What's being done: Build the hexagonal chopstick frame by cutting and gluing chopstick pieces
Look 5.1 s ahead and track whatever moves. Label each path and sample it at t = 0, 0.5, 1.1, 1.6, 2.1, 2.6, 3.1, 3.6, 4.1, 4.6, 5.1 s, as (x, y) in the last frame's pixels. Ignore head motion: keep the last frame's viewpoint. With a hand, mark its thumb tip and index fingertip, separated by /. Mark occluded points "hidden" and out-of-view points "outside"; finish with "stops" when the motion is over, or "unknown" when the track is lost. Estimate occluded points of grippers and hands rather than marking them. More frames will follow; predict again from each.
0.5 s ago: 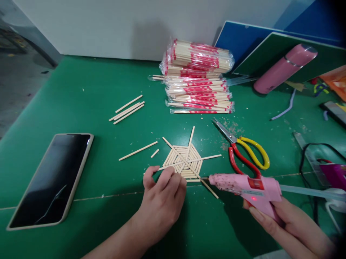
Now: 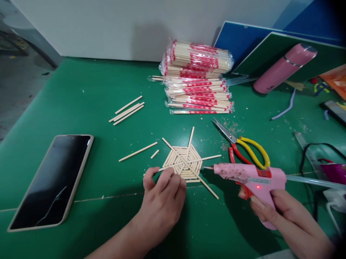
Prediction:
pink hot glue gun: (257, 181) (269, 163) (280, 147) stops
left hand: (180, 188)/(185, 185) (180, 185)/(184, 188) (181, 184)/(177, 180) (181, 179)/(183, 174) (182, 177)/(183, 177) (181, 181)/(183, 179) (183, 180)/(184, 177) (183, 183)/(182, 171) (184, 180)/(186, 176) (183, 180)/(184, 175) (186, 182)/(184, 184)

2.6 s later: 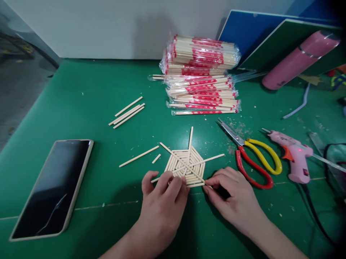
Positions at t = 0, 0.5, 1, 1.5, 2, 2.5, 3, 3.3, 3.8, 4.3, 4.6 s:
left hand: (185, 188)/(187, 185) (187, 187)/(188, 183) (186, 191)/(186, 178) (188, 188)/(190, 183) (186, 186)/(188, 181) (190, 189)/(188, 191) (190, 190)/(189, 191) (191, 187)/(189, 181) (178, 194)/(175, 196) (177, 188)/(177, 199) (176, 189)/(178, 203)

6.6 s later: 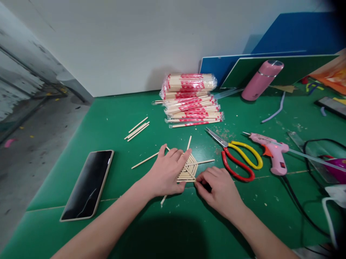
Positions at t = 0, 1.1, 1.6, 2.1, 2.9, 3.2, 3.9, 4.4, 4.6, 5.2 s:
left hand: (184, 181)/(191, 153) (183, 183)/(188, 177) (178, 184)/(186, 175) (175, 183)/(185, 178) (175, 183)/(183, 183) (175, 184)/(184, 182) (178, 180)/(181, 184) (178, 181)/(180, 186) (180, 181)/(182, 182) (187, 181)/(190, 176)
right hand: (198, 183)/(199, 185) (200, 185)/(199, 182) (198, 184)/(195, 182) (187, 184)/(187, 186) (186, 182)/(187, 185) (186, 182)/(187, 185) (198, 182)/(198, 179) (197, 182)/(194, 180) (198, 181)/(195, 180) (234, 173)/(236, 166)

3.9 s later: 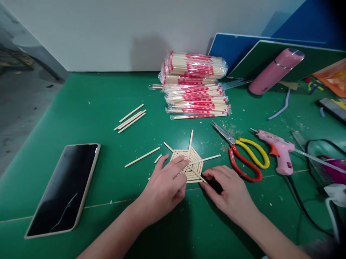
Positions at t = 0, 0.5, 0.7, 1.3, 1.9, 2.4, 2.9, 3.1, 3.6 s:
red and yellow handled scissors: (240, 149) (240, 149) (240, 149) (240, 149) (240, 149) (239, 147) (255, 176) (254, 184) (253, 191)
left hand: (182, 182)/(185, 186) (183, 183)/(184, 187) (185, 182)/(187, 183) (193, 183)/(196, 176) (193, 182)/(197, 175) (191, 182)/(193, 184) (195, 185)/(196, 185) (192, 184)/(194, 187) (193, 182)/(195, 186)
right hand: (205, 183)/(204, 179) (205, 183)/(200, 181) (205, 183)/(201, 181) (246, 175)/(248, 166) (274, 155)/(275, 149) (247, 150)/(247, 151) (258, 174)/(249, 168) (263, 191)/(248, 176) (250, 210)/(248, 177)

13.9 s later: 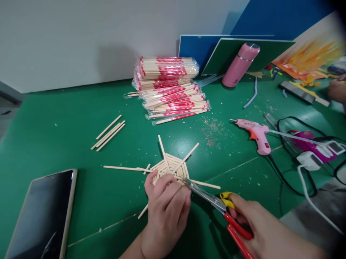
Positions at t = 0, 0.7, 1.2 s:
red and yellow handled scissors: (228, 212) (223, 207) (224, 208)
right hand: (229, 234)/(224, 223) (223, 226)/(226, 215) (229, 221)/(226, 217)

